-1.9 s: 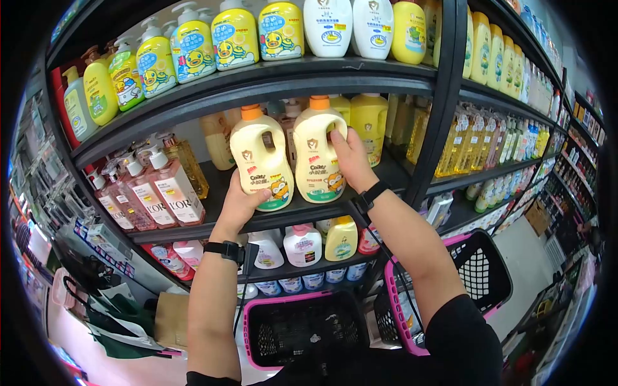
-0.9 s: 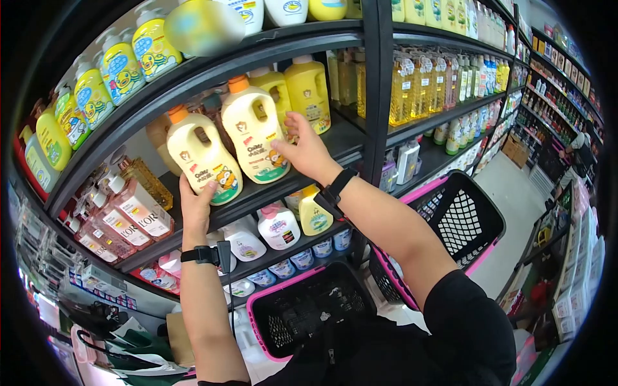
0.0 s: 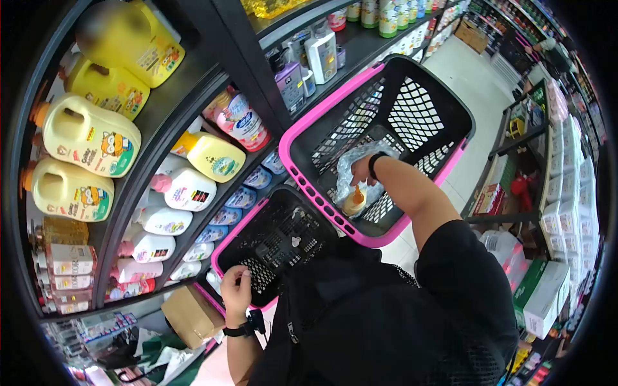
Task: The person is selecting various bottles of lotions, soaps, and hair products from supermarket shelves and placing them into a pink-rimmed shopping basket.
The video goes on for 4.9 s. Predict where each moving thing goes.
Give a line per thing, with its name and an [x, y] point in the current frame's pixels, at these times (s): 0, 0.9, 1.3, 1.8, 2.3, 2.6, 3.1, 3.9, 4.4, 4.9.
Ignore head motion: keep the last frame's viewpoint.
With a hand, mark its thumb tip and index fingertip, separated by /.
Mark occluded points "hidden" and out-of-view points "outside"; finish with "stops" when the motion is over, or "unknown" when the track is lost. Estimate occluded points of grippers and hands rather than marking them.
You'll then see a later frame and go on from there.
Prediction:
cream jug with orange pump: [354, 202] [348, 202] [351, 181] [331, 189] [183, 145] [134, 77] [135, 51] stops
large pink-rimmed black shopping basket: [377, 150] [377, 150] [377, 150] [377, 150] [377, 150] [377, 150] [377, 150] [377, 150] [377, 150] [396, 150]
left hand: [245, 272]/[244, 269] [265, 270]/[262, 265] [305, 232]/[297, 218] [354, 216]/[331, 169] [225, 192]/[185, 147] [153, 97]/[137, 78] [157, 64]/[134, 56] [152, 72]/[127, 72] [156, 76]/[116, 83] [335, 222]/[317, 201]
right hand: [352, 188]/[359, 182] [358, 197]/[353, 191] [372, 171]/[367, 156] [346, 192]/[343, 154] [203, 110]/[192, 50] [159, 86]/[163, 44] [157, 52]/[167, 24] [340, 201]/[323, 177] [417, 292]/[422, 283] [429, 284]/[432, 281]

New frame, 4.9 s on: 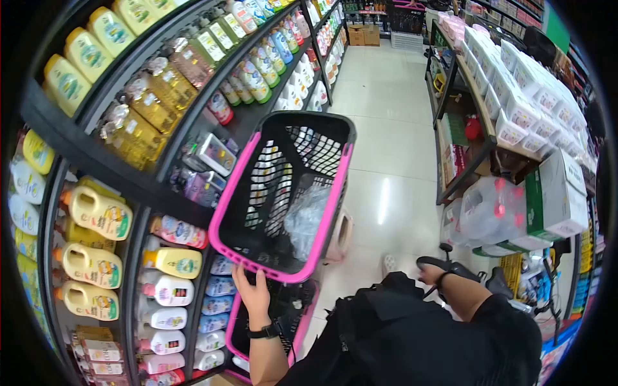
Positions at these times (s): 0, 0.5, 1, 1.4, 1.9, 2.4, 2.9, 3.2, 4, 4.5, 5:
clear yellow pump bottle: [135, 135] [135, 135] [135, 135] [135, 135] [135, 135] [134, 131] [179, 133] [225, 133] [273, 169] [295, 182] [276, 228]
left hand: [258, 274]/[238, 264] [277, 268]/[252, 268] [267, 247]/[240, 242] [210, 210]/[189, 203] [143, 136]/[120, 152] [144, 131]/[134, 136] [194, 136]/[176, 139] [243, 135]/[223, 139] [273, 177]/[250, 164] [295, 197]/[283, 188] [279, 235]/[269, 232]
right hand: [418, 280]/[421, 275] [420, 225]/[419, 221] [402, 197]/[403, 198] [332, 156]/[328, 153] [333, 168]/[325, 166] [328, 161]/[323, 160] [293, 136]/[281, 134] [243, 122]/[221, 114] [295, 179]/[274, 169] [313, 182]/[291, 172] [321, 171]/[312, 167]

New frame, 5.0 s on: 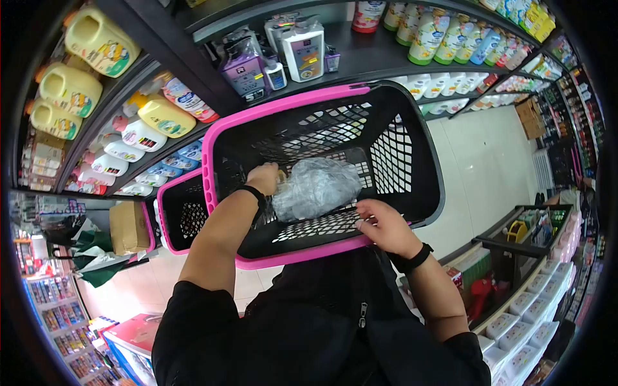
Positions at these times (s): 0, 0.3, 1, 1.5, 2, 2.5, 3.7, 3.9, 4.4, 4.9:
clear yellow pump bottle: outside outside outside outside outside outside [335, 183] [320, 197] [326, 199] [285, 187]
left hand: [275, 185]/[272, 171] [266, 175]/[264, 165] [264, 171]/[261, 154] [264, 172]/[263, 163] [278, 162]/[276, 153] outside [331, 225]/[315, 166] [305, 222]/[283, 148] [304, 208]/[311, 181] [279, 193]/[280, 182]
right hand: [359, 225]/[360, 206] [362, 218]/[364, 203] [356, 226]/[358, 215] [354, 227]/[356, 213] [353, 227]/[356, 214] [356, 228]/[356, 213] [337, 199]/[341, 145] [326, 214]/[330, 166] [336, 219]/[336, 184] [365, 221]/[367, 208]

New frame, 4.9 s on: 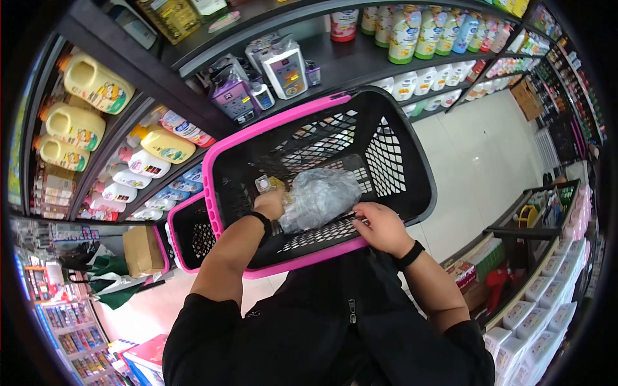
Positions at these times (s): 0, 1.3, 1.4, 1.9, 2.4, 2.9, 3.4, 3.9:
clear yellow pump bottle: outside outside outside outside outside [322, 183] [288, 214] [306, 215]
left hand: [279, 206]/[279, 196] [278, 177]/[271, 174] [285, 142]/[279, 140] outside [298, 15]/outside [326, 223]/[312, 178] [269, 228]/[268, 177] [296, 227]/[298, 211]
right hand: [356, 224]/[357, 211] [368, 226]/[367, 212] [375, 219]/[375, 205] [378, 219]/[378, 206] [387, 208]/[383, 198] [325, 203]/[323, 153] [303, 235]/[299, 193] [345, 241]/[341, 215]

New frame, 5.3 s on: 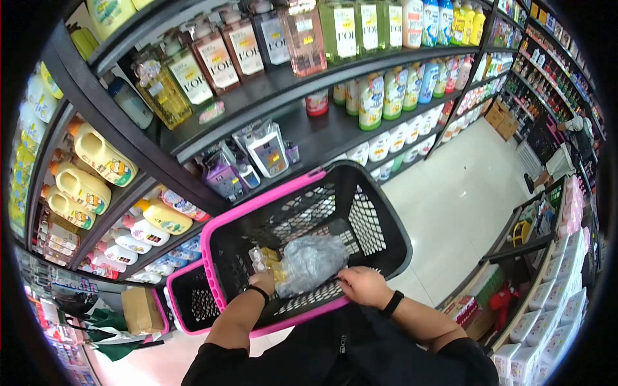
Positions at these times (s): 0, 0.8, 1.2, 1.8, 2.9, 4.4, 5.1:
clear pink pump bottle: [305, 38] [305, 38] [299, 37] [330, 167] [325, 267] [281, 288] [292, 286]
left hand: [269, 282]/[268, 275] [297, 60]/[269, 51] [308, 55]/[284, 45] [347, 201]/[329, 174] [313, 282]/[316, 264] [279, 297]/[279, 294] [321, 144]/[315, 134]
right hand: [341, 284]/[343, 278] [384, 266]/[382, 255] [387, 266]/[385, 256] [387, 231]/[383, 196] [339, 279]/[330, 252] [348, 277]/[351, 274] [386, 260]/[381, 252]

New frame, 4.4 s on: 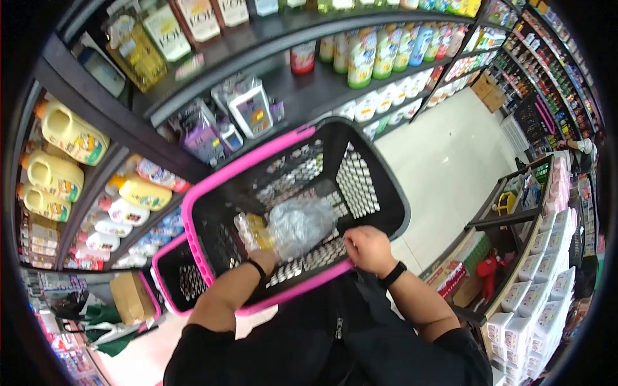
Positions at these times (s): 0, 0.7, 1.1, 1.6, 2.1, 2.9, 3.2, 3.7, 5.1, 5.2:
clear pink pump bottle: [270, 257] [285, 255] [285, 255] [285, 255] [285, 255] hidden hidden hidden hidden hidden
green pump bottle with white label: outside outside outside outside [404, 133] [311, 234] [310, 240] [292, 255] [276, 264] [278, 263]
left hand: [270, 267]/[270, 263] [314, 95]/[308, 84] outside outside [413, 152]/[392, 131] [305, 247]/[303, 229] [301, 252]/[301, 238] [289, 264]/[292, 251] [272, 269]/[275, 256] [280, 255]/[275, 248]
right hand: [346, 242]/[350, 238] [388, 222]/[382, 213] [445, 195]/[441, 191] [450, 189]/[446, 186] [430, 149]/[416, 119] [317, 248]/[309, 218] [317, 251]/[309, 227] [354, 252]/[347, 230] [359, 243]/[356, 229] [360, 245]/[357, 231]

